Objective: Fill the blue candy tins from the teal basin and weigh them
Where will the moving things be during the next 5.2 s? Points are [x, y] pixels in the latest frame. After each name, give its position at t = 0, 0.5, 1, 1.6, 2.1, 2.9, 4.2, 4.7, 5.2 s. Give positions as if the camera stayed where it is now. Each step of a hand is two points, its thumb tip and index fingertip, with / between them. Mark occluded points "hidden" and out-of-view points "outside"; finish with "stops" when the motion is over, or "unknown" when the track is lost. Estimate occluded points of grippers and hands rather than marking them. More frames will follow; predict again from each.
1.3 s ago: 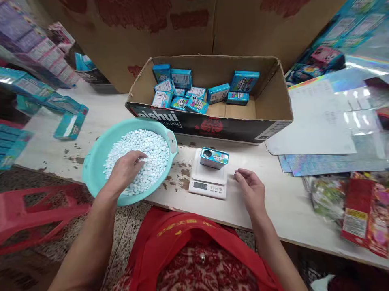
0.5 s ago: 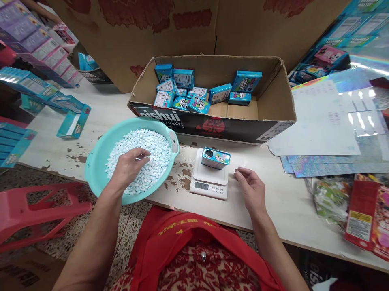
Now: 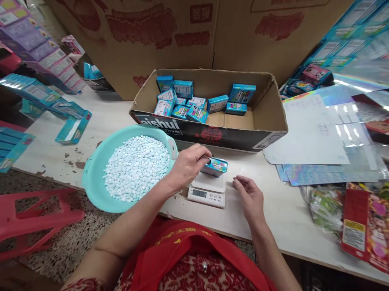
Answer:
white digital scale: [207, 186] [207, 186] [207, 186] [207, 186] [207, 186] [200, 179] hidden hidden [199, 179]
left hand: [208, 157]/[211, 160] [215, 160]/[215, 163] [157, 155]/[158, 155] [184, 186]/[187, 177] [183, 174]/[187, 166] [180, 169]/[183, 162] [182, 207]/[183, 198] unknown
right hand: [235, 181]/[236, 178] [236, 180]/[237, 177] [237, 179]/[239, 176] [234, 182]/[238, 176] [224, 182]/[230, 174] [215, 178]/[221, 169] unknown

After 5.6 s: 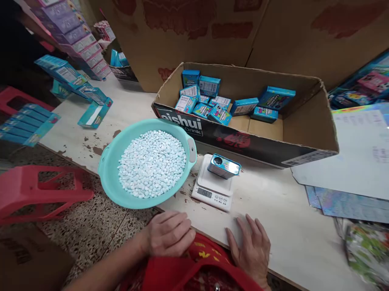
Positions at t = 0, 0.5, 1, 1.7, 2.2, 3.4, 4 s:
left hand: [180, 227]/[189, 226] [154, 167]/[155, 167] [146, 151]/[149, 151] [176, 138]/[172, 143] [81, 126]/[80, 132] [162, 173]/[164, 172] [163, 175]/[166, 175]
right hand: [229, 229]/[237, 218] [229, 228]/[237, 220] [229, 228]/[236, 219] [230, 228]/[237, 220] [230, 228]/[237, 221] [237, 188]/[255, 174] [226, 179]/[246, 163]

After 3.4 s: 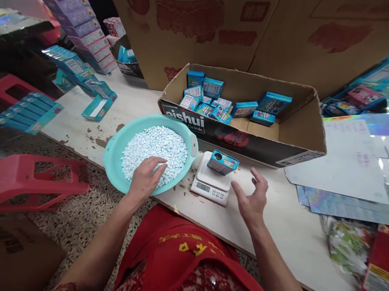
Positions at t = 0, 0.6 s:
right hand: [234, 183]/[251, 170] [224, 175]/[243, 161]

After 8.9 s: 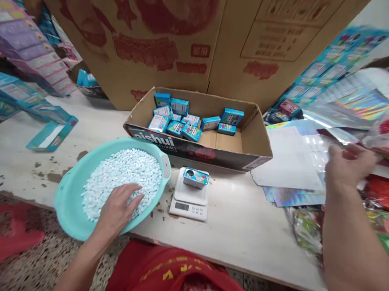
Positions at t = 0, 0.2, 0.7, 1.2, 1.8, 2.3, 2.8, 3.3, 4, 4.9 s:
blue candy tin: [196, 178] [196, 178] [196, 178] [201, 178] [196, 180] [196, 180] [196, 180] [195, 180] [149, 172] [195, 183]
handful of pale blue candies: hidden hidden hidden hidden [108, 199] [103, 191] [107, 189] hidden hidden hidden
left hand: [141, 195]/[142, 190] [146, 197]/[146, 192] [126, 188]/[125, 193] [133, 196]/[134, 188] [117, 180]/[117, 185] [103, 168]/[104, 178] [109, 168]/[112, 183] [138, 183]/[139, 178] [115, 170]/[124, 165] [125, 177]/[128, 172]
right hand: [327, 146]/[342, 145] [301, 175]/[315, 172] [224, 193]/[225, 188] [197, 185]/[203, 176] [193, 187]/[199, 174] [229, 201]/[232, 195] [217, 199]/[219, 194] [193, 187]/[199, 176] [147, 178]/[146, 166] [203, 188]/[209, 175]

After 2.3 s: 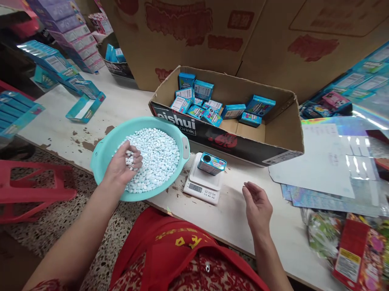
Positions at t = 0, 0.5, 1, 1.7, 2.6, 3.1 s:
blue candy tin: [211, 164] [211, 164] [211, 164] [171, 148] [212, 166] [212, 166]
left hand: [130, 139]/[131, 149] [136, 140]/[138, 154] [160, 158]/[160, 154] [140, 143]/[149, 139] [150, 150]/[151, 147] [162, 144]/[162, 140]
right hand: [244, 188]/[247, 183] [232, 184]/[233, 181] [209, 169]/[216, 161] [170, 153]/[170, 142] [219, 172]/[226, 161] [249, 198]/[252, 195]

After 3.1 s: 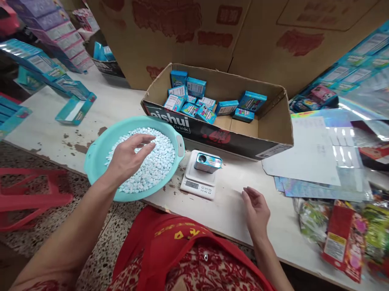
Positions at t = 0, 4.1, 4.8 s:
white paper sheet with handwritten notes: [306, 154] [346, 244] [265, 231]
right hand: [244, 191]/[247, 188] outside [296, 197]/[298, 200]

